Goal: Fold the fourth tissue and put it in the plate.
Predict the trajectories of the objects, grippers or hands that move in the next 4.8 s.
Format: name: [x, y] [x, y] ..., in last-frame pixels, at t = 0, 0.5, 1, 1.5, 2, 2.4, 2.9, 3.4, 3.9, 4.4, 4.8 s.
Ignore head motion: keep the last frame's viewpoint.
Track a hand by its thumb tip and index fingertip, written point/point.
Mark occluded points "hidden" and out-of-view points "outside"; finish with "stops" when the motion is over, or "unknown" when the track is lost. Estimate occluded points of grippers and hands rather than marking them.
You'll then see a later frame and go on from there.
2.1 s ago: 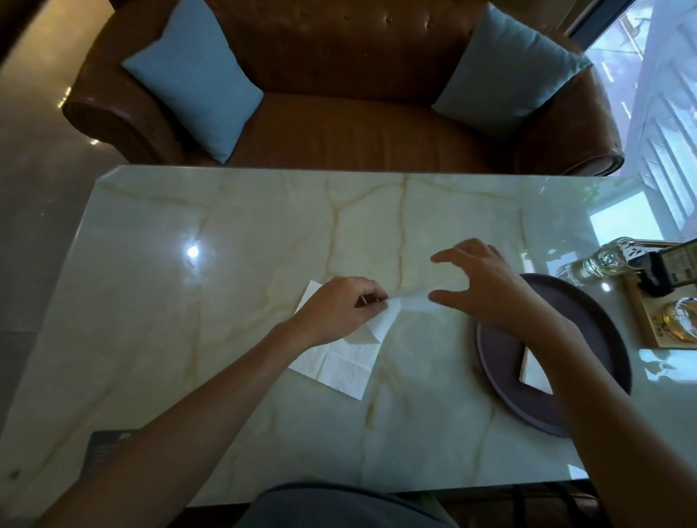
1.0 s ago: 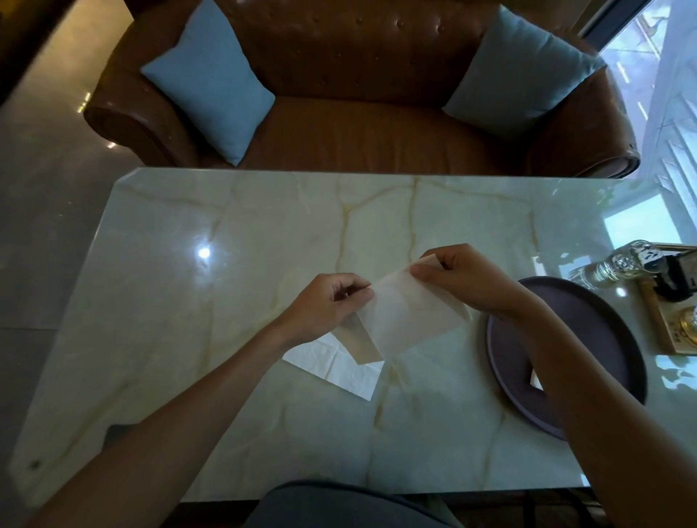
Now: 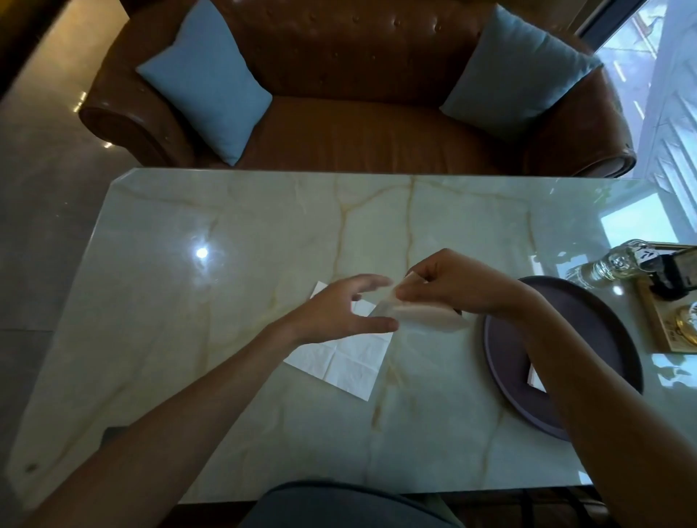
white paper tissue: [419, 312] [391, 297] [385, 288] [389, 296] [385, 295] [385, 299] [373, 297] [372, 267] [385, 288] [381, 308] [385, 317]
left hand: [395, 322]/[392, 288] [379, 283]/[383, 294] [363, 273]/[375, 290] [358, 281]/[371, 274] [345, 274]/[363, 261] [367, 286]/[374, 280] [363, 265]/[369, 274] [347, 255]/[356, 258] [369, 283]/[376, 290] [372, 297]/[383, 310] [375, 295]/[383, 295]
right hand: [396, 288]/[408, 303] [425, 275]/[408, 286] [407, 285]/[402, 285] [414, 279]/[405, 269] [404, 280]/[398, 272] [395, 278]/[394, 278] [383, 266]/[382, 277] [399, 287]/[386, 278] [393, 281]/[390, 260] [391, 283]/[396, 278] [392, 287]/[395, 282]

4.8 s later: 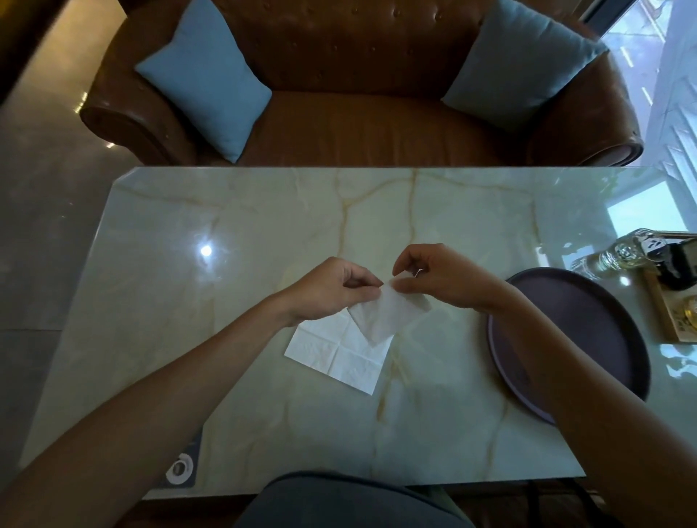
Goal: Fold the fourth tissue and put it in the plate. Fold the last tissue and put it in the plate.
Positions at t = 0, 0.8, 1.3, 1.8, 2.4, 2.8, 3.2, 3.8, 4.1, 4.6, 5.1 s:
white paper tissue: [387, 311] [400, 313] [404, 310] [463, 309] [550, 349] [565, 360] [560, 358] stops
left hand: [376, 290]/[385, 290] [383, 289]/[386, 302] [389, 290]/[391, 301] [435, 304]/[432, 306] [537, 324]/[533, 326] [551, 338]/[555, 335] [557, 333]/[558, 334] [549, 336]/[549, 335] [554, 321]/[550, 323] [450, 281]/[450, 287] [329, 316]/[309, 311]
right hand: [394, 281]/[396, 276] [396, 287]/[396, 297] [428, 298]/[418, 288] [483, 320]/[473, 319] [560, 374]/[567, 380] [567, 385]/[569, 389] [562, 383]/[553, 383] [557, 385]/[549, 391] [559, 389]/[564, 409] [481, 329]/[489, 342] [379, 337]/[399, 336]

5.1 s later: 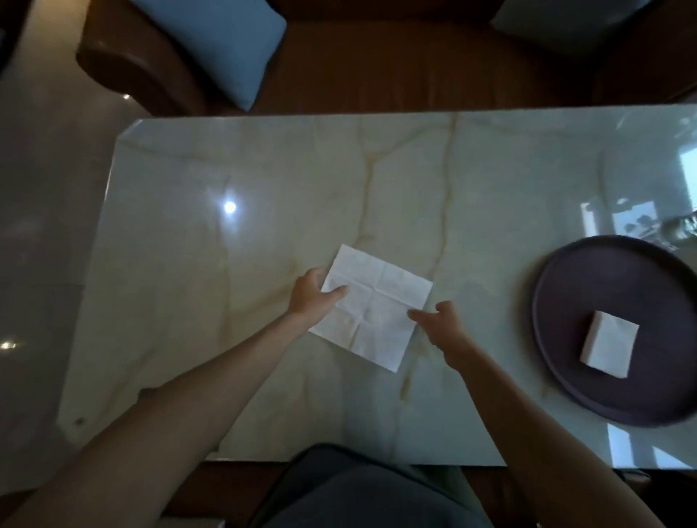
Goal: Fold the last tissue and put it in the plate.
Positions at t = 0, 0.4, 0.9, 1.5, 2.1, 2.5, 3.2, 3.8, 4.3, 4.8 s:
white paper tissue: [370, 307] [368, 311] [375, 311] [388, 286] [406, 276] [416, 317] [382, 272] [407, 262] [412, 246] [410, 251]
left hand: [352, 289]/[330, 281] [341, 298]/[327, 307] [347, 300]/[338, 300] [378, 273]/[384, 272] [401, 273]/[388, 215] [419, 285]/[411, 283] [378, 244]/[380, 255] [384, 261]/[396, 262] [385, 256]/[373, 216] [385, 252]/[390, 248]
right hand: [407, 313]/[429, 310] [388, 319]/[394, 322] [407, 302]/[402, 305] [420, 278]/[429, 273] [426, 283]/[429, 287] [430, 283]/[427, 287] [481, 243]/[468, 255] [433, 257]/[429, 257] [434, 252]/[440, 210] [436, 255]/[433, 251]

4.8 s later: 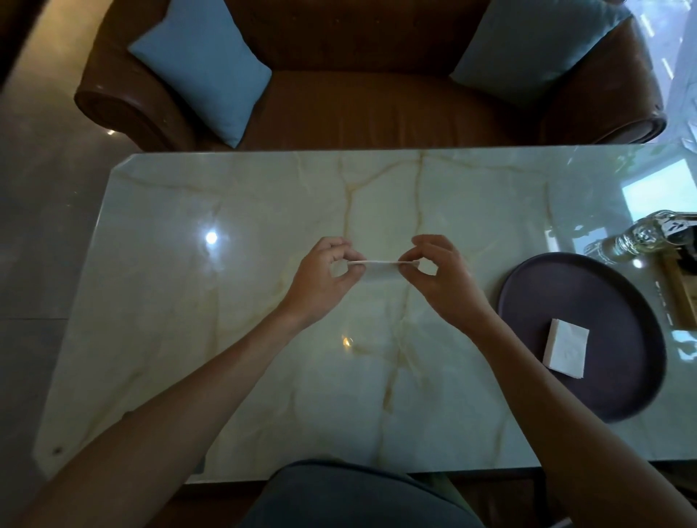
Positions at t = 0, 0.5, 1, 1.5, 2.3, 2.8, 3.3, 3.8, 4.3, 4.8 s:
white paper tissue: [383, 265] [383, 283] [373, 279] [378, 282] [376, 294] [376, 298] [372, 299] [375, 307] [376, 290] [482, 306]
left hand: [361, 266]/[365, 262] [368, 259]/[372, 268] [356, 248]/[359, 254] [361, 281]/[369, 266] [344, 279]/[362, 266] [357, 290]/[361, 267] [350, 283]/[355, 274] [357, 287]/[362, 293] [360, 276]/[367, 281] [465, 298]/[467, 309]
right hand: [405, 267]/[403, 264] [396, 262]/[390, 267] [395, 275]/[390, 273] [397, 277]/[389, 263] [388, 278]/[383, 264] [377, 280]/[377, 278] [373, 278]/[373, 283] [374, 284]/[370, 288] [433, 273]/[424, 284] [483, 324]/[478, 322]

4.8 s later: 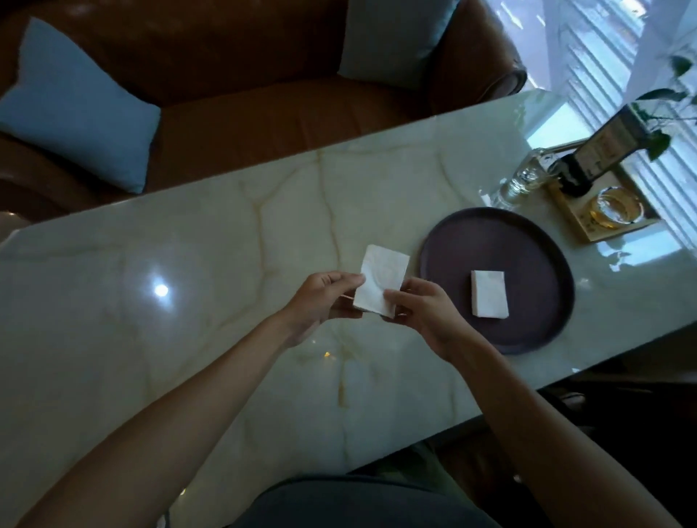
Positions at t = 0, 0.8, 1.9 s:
white paper tissue: [381, 281] [494, 288] [489, 291]
left hand: [362, 279]/[369, 288] [488, 282]/[490, 280] [476, 284]/[471, 283]
right hand: [387, 297]/[384, 297] [506, 298]/[506, 303] [504, 300]/[504, 306]

